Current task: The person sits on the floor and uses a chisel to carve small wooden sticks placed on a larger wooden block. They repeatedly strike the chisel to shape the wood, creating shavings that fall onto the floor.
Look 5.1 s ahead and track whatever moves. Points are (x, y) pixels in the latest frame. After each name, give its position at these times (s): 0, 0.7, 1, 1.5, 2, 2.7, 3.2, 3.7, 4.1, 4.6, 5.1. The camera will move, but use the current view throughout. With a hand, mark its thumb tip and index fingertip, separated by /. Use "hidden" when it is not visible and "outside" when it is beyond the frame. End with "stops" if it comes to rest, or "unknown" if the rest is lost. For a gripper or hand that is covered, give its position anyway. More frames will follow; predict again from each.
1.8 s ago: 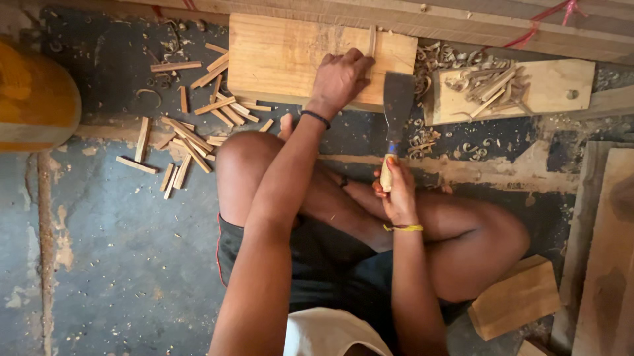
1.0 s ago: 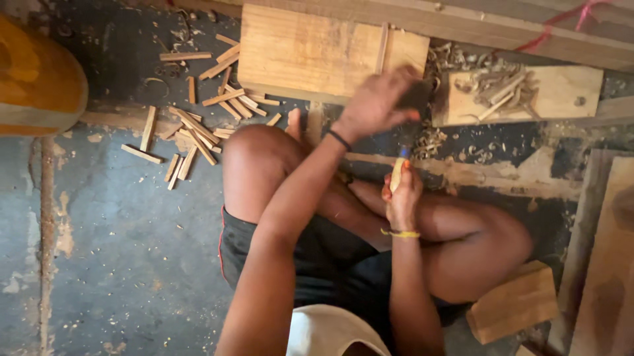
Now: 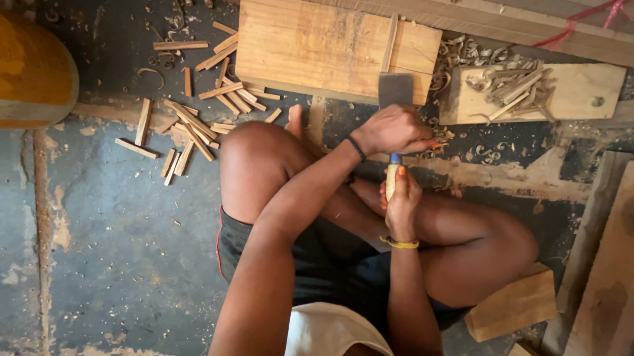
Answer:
wide-bladed chisel with wooden handle: (395, 139) (396, 139) (396, 138) (394, 136) (390, 131) (398, 86) (399, 86) (421, 128) (414, 128) (411, 131) (410, 137)
left hand: (435, 146)/(419, 142) (435, 146)/(412, 139) (434, 145)/(414, 138) (434, 140)/(414, 133) (432, 128)/(411, 128) (438, 81)/(434, 82) (440, 102)/(430, 92) (387, 82)/(386, 42) (388, 85)/(389, 51) (383, 81)/(373, 57) (375, 79)/(368, 44)
right hand: (404, 169)/(387, 173) (405, 169)/(388, 172) (404, 168)/(387, 171) (398, 167)/(383, 175) (388, 164)/(375, 173) (400, 117)/(383, 133) (407, 115)/(388, 127) (419, 151)/(401, 159) (413, 153)/(398, 162) (411, 155)/(397, 164) (408, 159)/(398, 170)

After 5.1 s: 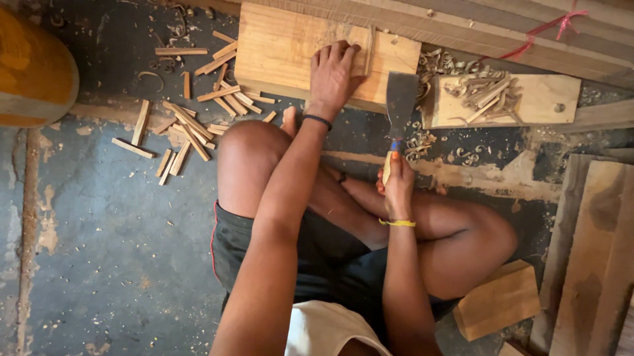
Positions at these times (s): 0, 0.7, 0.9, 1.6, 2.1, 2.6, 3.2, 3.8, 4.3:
wide-bladed chisel with wooden handle: (397, 132) (395, 135) (388, 133) (385, 130) (381, 128) (376, 127) (376, 115) stops
left hand: (364, 78)/(357, 46) (410, 119)/(412, 80) (417, 138)/(416, 116) (417, 132)/(395, 124) (415, 125)/(397, 121) (406, 116)/(395, 115) (403, 106)/(403, 105) (404, 100)/(393, 98) (404, 104)/(402, 103)
right hand: (397, 152)/(387, 163) (400, 165)/(386, 172) (396, 162)/(382, 169) (393, 159)/(379, 168) (389, 157)/(376, 166) (378, 154)/(366, 166) (376, 141)/(366, 152) (373, 136)/(364, 148) (373, 136)/(363, 149)

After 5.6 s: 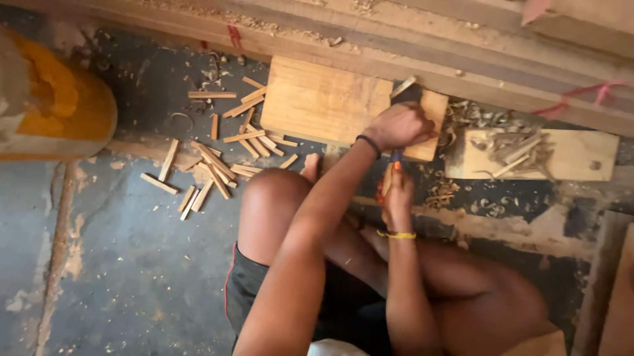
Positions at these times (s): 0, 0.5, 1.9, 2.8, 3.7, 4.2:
wide-bladed chisel with wooden handle: (398, 141) (428, 193) (404, 190) stops
left hand: (436, 136)/(422, 133) (460, 197)/(444, 188) (439, 183)/(422, 179) (439, 179)/(421, 174) stops
right hand: (401, 166)/(388, 176) (430, 219)/(413, 227) (410, 217)/(396, 224) stops

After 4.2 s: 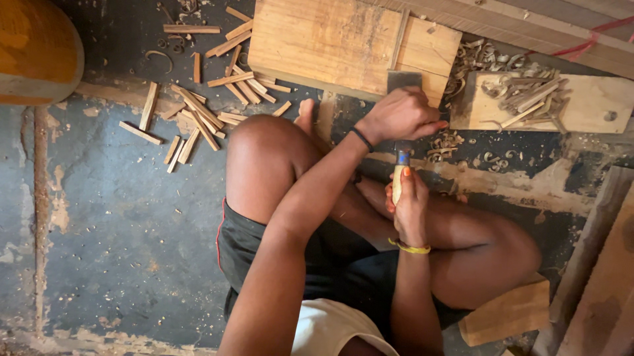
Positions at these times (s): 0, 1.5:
right hand: (408, 170)/(394, 176) (395, 164)/(380, 172)

